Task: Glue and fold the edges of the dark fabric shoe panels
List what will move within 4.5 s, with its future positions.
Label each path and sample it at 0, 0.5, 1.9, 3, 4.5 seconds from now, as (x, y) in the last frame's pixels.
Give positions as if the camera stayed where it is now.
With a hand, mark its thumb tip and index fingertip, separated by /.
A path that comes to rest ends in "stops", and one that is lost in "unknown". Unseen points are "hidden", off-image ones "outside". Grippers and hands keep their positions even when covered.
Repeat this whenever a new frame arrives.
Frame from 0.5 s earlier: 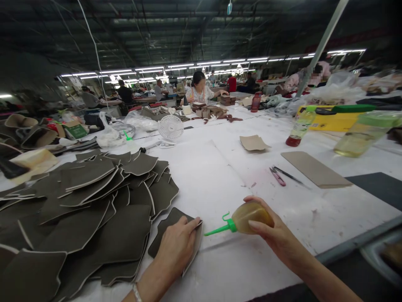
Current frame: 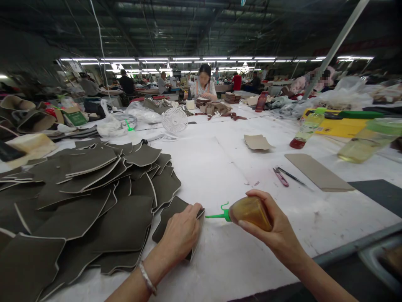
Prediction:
amber glue bottle with green nozzle: (249, 214) (238, 216) (242, 220) (240, 245) (246, 221)
right hand: (241, 218)/(248, 196) (231, 221)/(233, 202) (237, 229)/(241, 210) (236, 253)/(236, 224) (240, 231)/(243, 212)

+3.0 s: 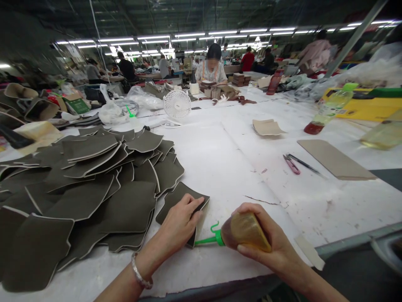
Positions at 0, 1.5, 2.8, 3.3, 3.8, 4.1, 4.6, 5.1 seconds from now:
amber glue bottle with green nozzle: (245, 232) (253, 209) (252, 221) (249, 232) (247, 236) (253, 214) (254, 208) (252, 215)
right hand: (240, 239)/(242, 211) (245, 218)/(250, 199) (245, 227)/(250, 207) (244, 240)/(247, 215) (244, 244)/(247, 215) (247, 219)/(253, 200) (248, 213)/(255, 195) (245, 220)/(252, 200)

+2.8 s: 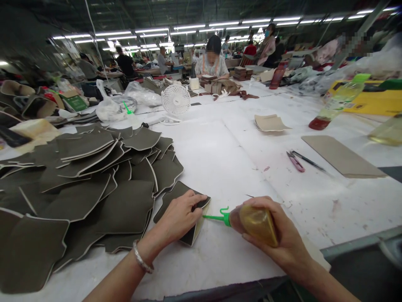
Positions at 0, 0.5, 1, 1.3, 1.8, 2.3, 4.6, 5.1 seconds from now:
amber glue bottle with green nozzle: (253, 223) (250, 235) (248, 240) (254, 216) (255, 209) (253, 217) hidden hidden
dark fabric shoe panel: (182, 211) (181, 211) (181, 212) (181, 212) (181, 212) (181, 213) (208, 127) (207, 127)
left hand: (196, 210)/(209, 199) (197, 210)/(208, 197) (196, 210)/(207, 197) (197, 209)/(208, 197) (198, 209)/(208, 198) (197, 210)/(208, 198) (215, 124)/(214, 127) (163, 140)/(160, 131)
right hand: (246, 229)/(252, 209) (245, 244)/(249, 217) (245, 248)/(248, 217) (248, 222)/(255, 202) (249, 215)/(257, 196) (246, 222)/(253, 201) unknown

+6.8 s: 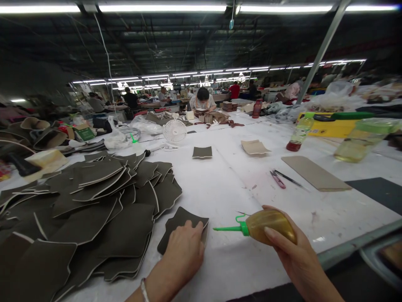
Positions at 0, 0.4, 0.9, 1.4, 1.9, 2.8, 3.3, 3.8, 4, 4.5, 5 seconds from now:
amber glue bottle with green nozzle: (269, 227) (251, 228) (245, 227) (247, 224) (247, 237) (245, 252) (246, 248) (246, 245) (248, 236) (249, 233) (249, 230)
left hand: (196, 241)/(201, 231) (196, 238)/(205, 224) (198, 236)/(205, 223) (199, 237)/(205, 223) (199, 239)/(204, 223) (197, 240)/(202, 223) (199, 242)/(203, 226) (198, 239)/(204, 224) stops
right hand: (265, 225)/(265, 208) (241, 235)/(247, 210) (237, 233)/(242, 210) (239, 230)/(245, 210) (239, 238)/(244, 216) (239, 255)/(240, 228) (241, 258)/(243, 229) (242, 251)/(242, 224) (242, 245)/(245, 220) (242, 240)/(246, 217) (243, 240)/(247, 217)

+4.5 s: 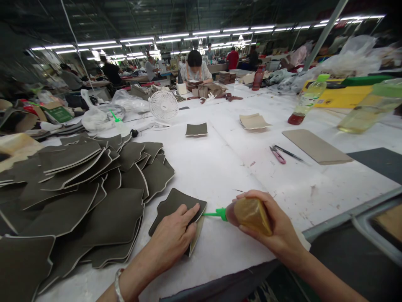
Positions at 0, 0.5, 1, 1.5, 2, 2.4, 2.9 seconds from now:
amber glue bottle with green nozzle: (248, 215) (248, 212) (248, 225) (251, 211) (249, 222) (247, 238) (244, 230)
right hand: (240, 222)/(246, 198) (241, 222)/(247, 198) (242, 228)/(246, 203) (244, 220)/(250, 197) (243, 230)/(247, 204) (244, 243)/(244, 212) (240, 240)/(243, 212)

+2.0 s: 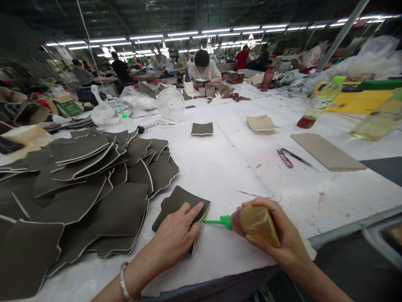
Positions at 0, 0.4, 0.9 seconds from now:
amber glue bottle with green nozzle: (254, 224) (252, 239) (249, 231)
right hand: (248, 231)/(253, 205) (249, 244)/(249, 213) (245, 241)/(248, 213)

